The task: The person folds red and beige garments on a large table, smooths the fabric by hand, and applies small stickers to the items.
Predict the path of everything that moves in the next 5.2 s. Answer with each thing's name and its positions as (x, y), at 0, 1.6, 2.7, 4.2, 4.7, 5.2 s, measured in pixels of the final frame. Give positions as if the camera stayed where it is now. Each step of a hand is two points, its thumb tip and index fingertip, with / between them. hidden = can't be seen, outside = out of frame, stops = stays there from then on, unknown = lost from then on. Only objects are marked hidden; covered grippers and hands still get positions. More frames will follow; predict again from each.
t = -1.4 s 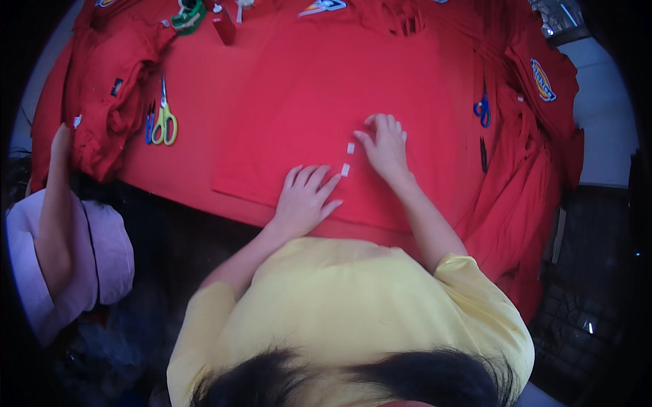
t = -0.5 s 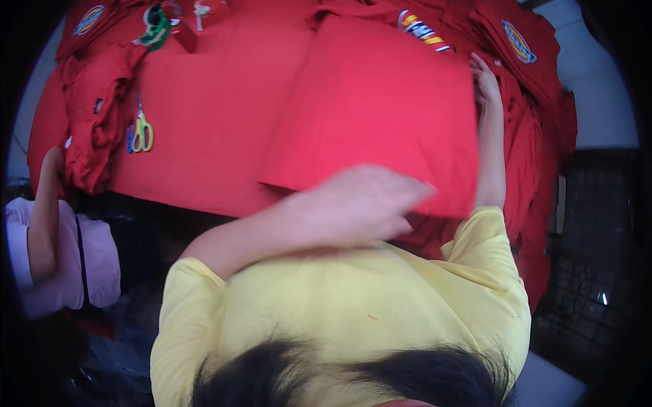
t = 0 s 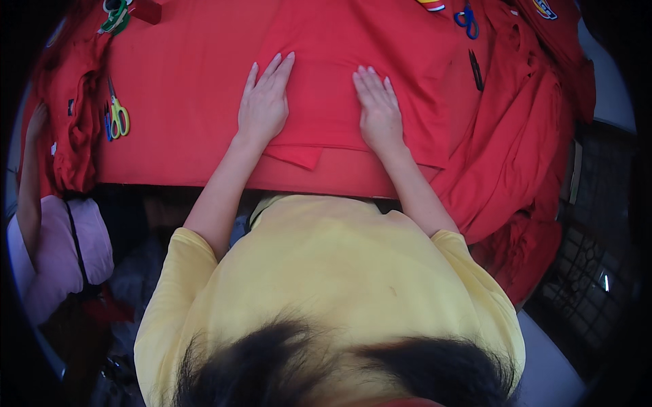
red Dickies tank top with small stickers: (351, 81) (331, 47) (318, 60) outside (335, 31) (299, 83)
left hand: (278, 86)/(291, 56) outside (312, 179)/(308, 156) unknown
right hand: (366, 104)/(356, 76) outside (414, 70)/(397, 54) unknown

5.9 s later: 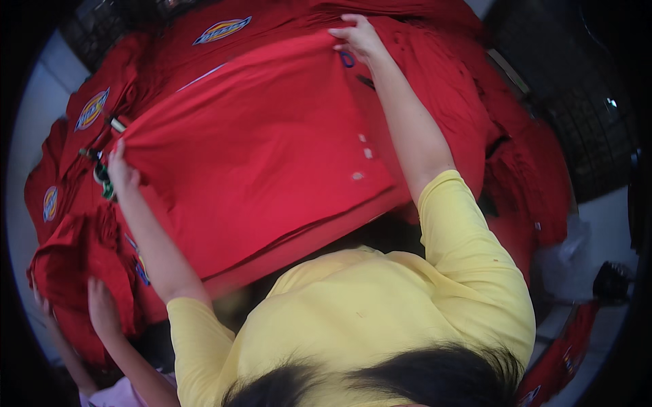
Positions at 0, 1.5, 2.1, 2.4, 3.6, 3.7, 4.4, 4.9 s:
red Dickies tank top with small stickers: (260, 153) (325, 100) (267, 121) (287, 110) (506, 90) (500, 106) stops
red Dickies tank top: (443, 107) (443, 107) (443, 107) (443, 107) (443, 107) (443, 107) (447, 67) (378, 161)
left hand: (123, 139)/(124, 137) (231, 176)/(199, 103) (66, 160)/(64, 117) (180, 38)/(176, 28) (409, 92)/(405, 74) (394, 120)/(384, 100) (352, 152)/(350, 144) (250, 167)/(268, 159)
right hand: (330, 28)/(338, 19) (222, 6)/outside (398, 26)/(372, 5) (377, 21)/(366, 13) (539, 68)/(541, 68) (530, 78)/(536, 84) (434, 33)/(441, 27) (303, 237)/(290, 215)

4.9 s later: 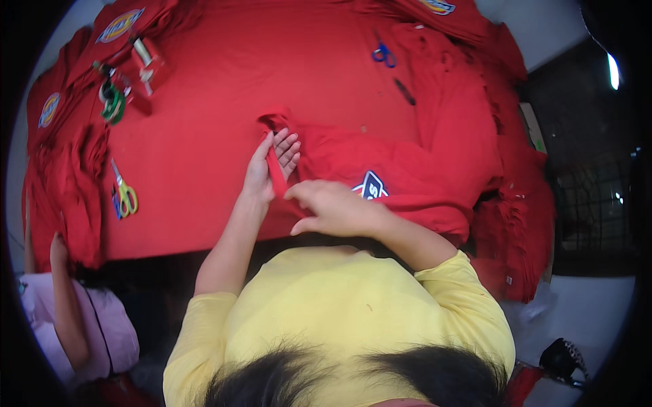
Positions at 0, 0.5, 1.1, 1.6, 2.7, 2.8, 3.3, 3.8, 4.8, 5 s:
red Dickies tank top: (392, 173) (284, 208) (249, 276) (289, 292) (279, 157) (283, 159) (281, 153) (278, 152) (279, 159) (282, 157)
left hand: (266, 134)/(286, 131) (153, 193)/(172, 188) (141, 332)/(139, 308) (170, 323)/(208, 312) (160, 82)/(180, 73) (192, 83)/(209, 83) (190, 77)/(207, 80) (188, 87)/(178, 85) (211, 87)/(202, 88) (208, 87)/(202, 88)
right hand: (297, 223)/(291, 197) (235, 207)/(242, 177) (356, 255)/(355, 244) (430, 256)/(378, 256) (411, 45)/(363, 37) (373, 61)/(347, 67) (356, 50)/(338, 57) (361, 53)/(359, 51) (316, 56)/(322, 55) (317, 68)/(328, 68)

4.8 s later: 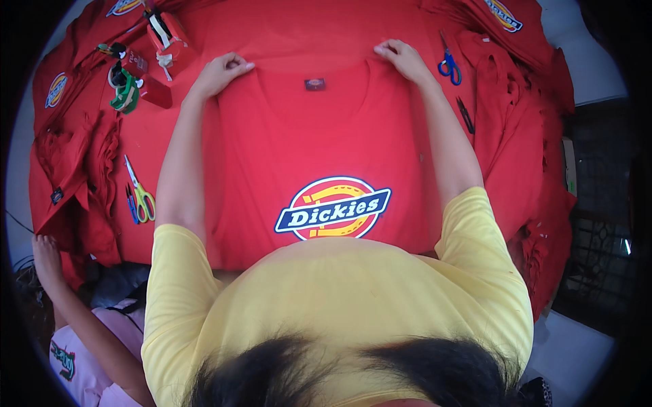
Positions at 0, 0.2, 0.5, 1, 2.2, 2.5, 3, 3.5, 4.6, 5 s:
red Dickies tank top: (321, 168) (323, 164) (321, 167) (320, 167) (323, 169) (323, 169) (307, 173) (341, 172) (334, 173) (340, 180)
left hand: (246, 71)/(236, 72) (243, 71)/(235, 70) (245, 71)/(234, 70) (253, 70)/(235, 72) (250, 91)/(248, 69) (216, 115)/(208, 97) (234, 247)/(226, 241) (290, 243)/(295, 229) (317, 193)/(316, 167) (327, 153)/(326, 139)
right hand: (374, 52)/(380, 51) (373, 66)/(384, 66) (369, 60)/(382, 57) (372, 62)/(385, 61) (385, 74)/(369, 61) (381, 67)/(371, 52) (243, 83)/(229, 82) (332, 225)/(319, 222) (410, 183)/(418, 180) (388, 189)/(374, 181)

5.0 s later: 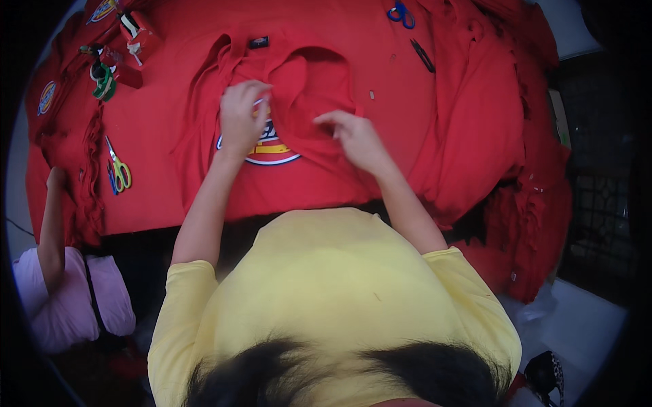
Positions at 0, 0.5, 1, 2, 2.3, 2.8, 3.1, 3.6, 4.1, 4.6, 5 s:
red Dickies tank top: (290, 127) (286, 130) (284, 118) (271, 104) (277, 97) (281, 109) (281, 107) (281, 115) (281, 111) (281, 111) (288, 114)
left hand: (269, 99)/(267, 86) (316, 152)/(315, 141) (225, 75)/(213, 71) (86, 100)/(111, 54) (181, 47)/(194, 43) (180, 59)/(175, 66) (211, 34)/(202, 35) (203, 36)/(195, 42) (207, 36)/(199, 38) (209, 37)/(200, 38) (275, 66)/(266, 56)
right hand: (337, 128)/(321, 121) (349, 139)/(347, 133) (334, 51)/(349, 65) (457, 32)/(438, 17) (367, 7)/(347, 6) (378, 11)/(368, 20) (317, 13)/(325, 8) stops

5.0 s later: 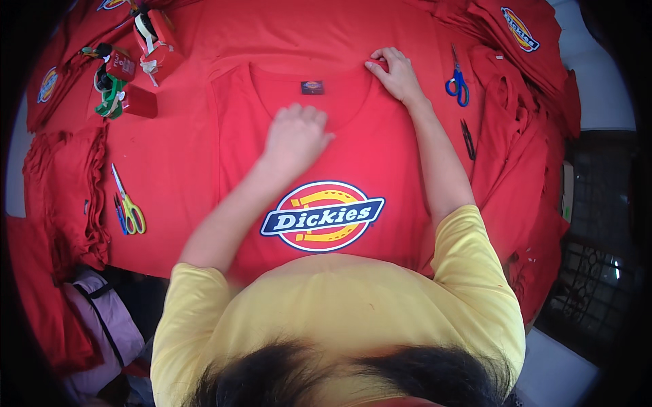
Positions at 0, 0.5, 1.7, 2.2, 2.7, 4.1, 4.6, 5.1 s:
red Dickies tank top: (321, 173) (325, 183) (328, 185) (310, 168) (315, 173) (317, 172) stops
left hand: (320, 128)/(312, 114) (326, 209)/(316, 204) (275, 163)/(276, 143) (214, 64)/(208, 67) (247, 58)/(231, 60) (234, 83)/(233, 73) (242, 90)/(239, 73) (383, 69)/(364, 60)
right hand: (369, 62)/(378, 59) (363, 55)/(376, 56) (373, 59)/(380, 53) (381, 54)/(390, 56) (375, 50)/(385, 56) (380, 69)/(371, 56) (392, 80)/(392, 66) (466, 129)/(467, 124)

